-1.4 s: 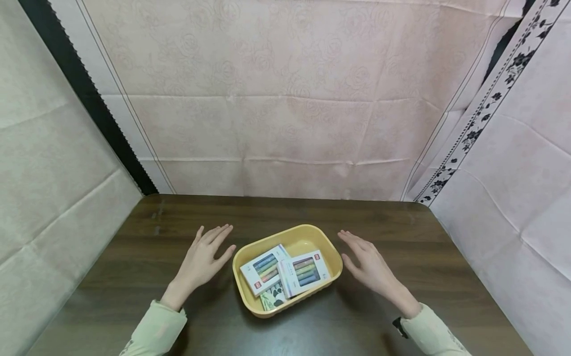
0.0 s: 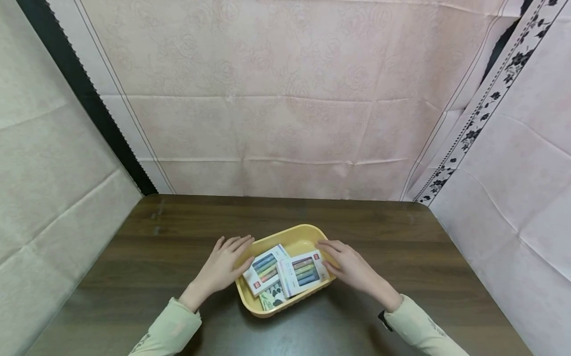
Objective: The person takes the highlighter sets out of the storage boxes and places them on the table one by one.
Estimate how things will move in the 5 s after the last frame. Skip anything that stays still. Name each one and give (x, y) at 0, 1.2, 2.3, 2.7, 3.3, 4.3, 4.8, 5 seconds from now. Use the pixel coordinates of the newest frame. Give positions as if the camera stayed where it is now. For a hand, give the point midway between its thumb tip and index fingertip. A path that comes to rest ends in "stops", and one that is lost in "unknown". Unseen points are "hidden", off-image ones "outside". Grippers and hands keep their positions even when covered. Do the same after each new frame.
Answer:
right hand: (317, 255) (308, 260) (302, 260) (304, 259) (310, 258) (316, 258) (317, 254) (316, 251)

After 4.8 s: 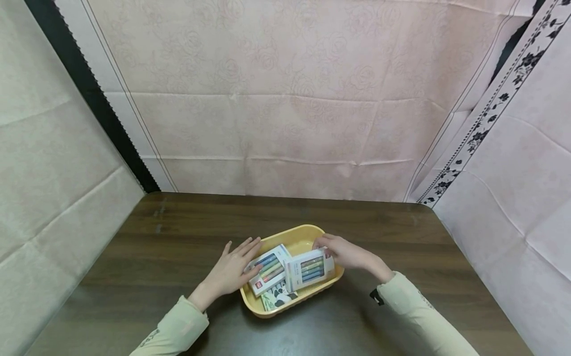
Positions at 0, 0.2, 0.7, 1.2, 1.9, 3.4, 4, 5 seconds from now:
white highlighter set box: (309, 268) (308, 266) (308, 264) (309, 258) (309, 250) (318, 241) (329, 241) (347, 237)
right hand: (320, 255) (319, 252) (320, 249) (322, 247) (325, 243) (336, 244) (346, 244) (365, 243)

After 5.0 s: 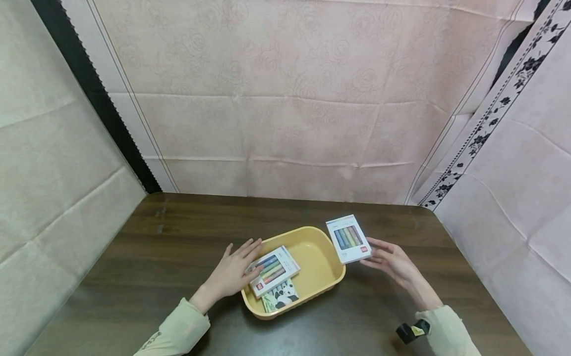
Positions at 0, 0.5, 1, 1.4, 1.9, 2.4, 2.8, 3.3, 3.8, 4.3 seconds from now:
white highlighter set box: (348, 238) (354, 237) (355, 237) (356, 240) (356, 243) (358, 244) stops
right hand: (366, 245) (371, 243) (372, 243) (372, 245) (372, 247) (373, 250) (374, 253) stops

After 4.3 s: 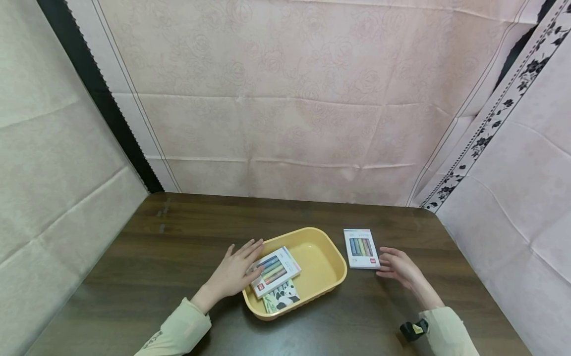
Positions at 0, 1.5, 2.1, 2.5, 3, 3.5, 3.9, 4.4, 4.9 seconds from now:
right hand: (379, 253) (369, 247) (359, 245) (353, 244) (341, 248) (328, 253) (318, 257) (306, 258) (301, 259)

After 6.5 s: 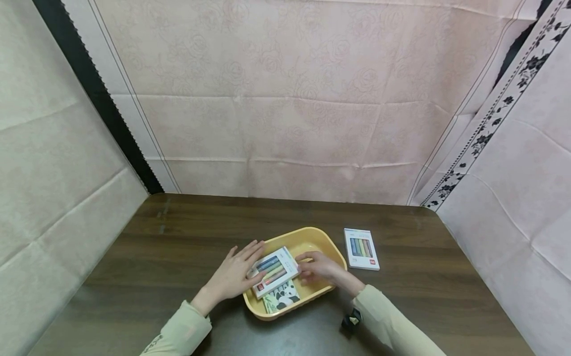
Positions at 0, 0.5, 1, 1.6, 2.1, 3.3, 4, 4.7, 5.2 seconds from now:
white highlighter set box: (273, 272) (272, 272) (272, 272) (273, 272) (277, 271) (286, 267) (291, 266) (298, 264) (307, 258)
right hand: (294, 265) (294, 266) (293, 268) (295, 268) (298, 267) (309, 255) (311, 249) (318, 244) (326, 238)

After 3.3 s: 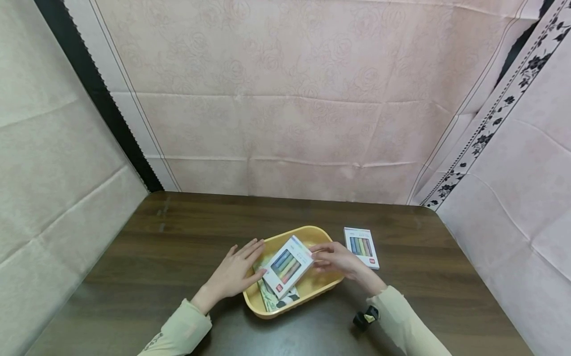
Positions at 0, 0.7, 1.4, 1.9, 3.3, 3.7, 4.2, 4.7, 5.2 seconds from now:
white highlighter set box: (286, 266) (291, 265) (298, 263) (307, 257) (326, 253) (331, 254) (337, 252) (340, 251) (345, 248)
right hand: (308, 254) (311, 248) (318, 243) (326, 237) (346, 231) (351, 232) (358, 231) (361, 231) (367, 229)

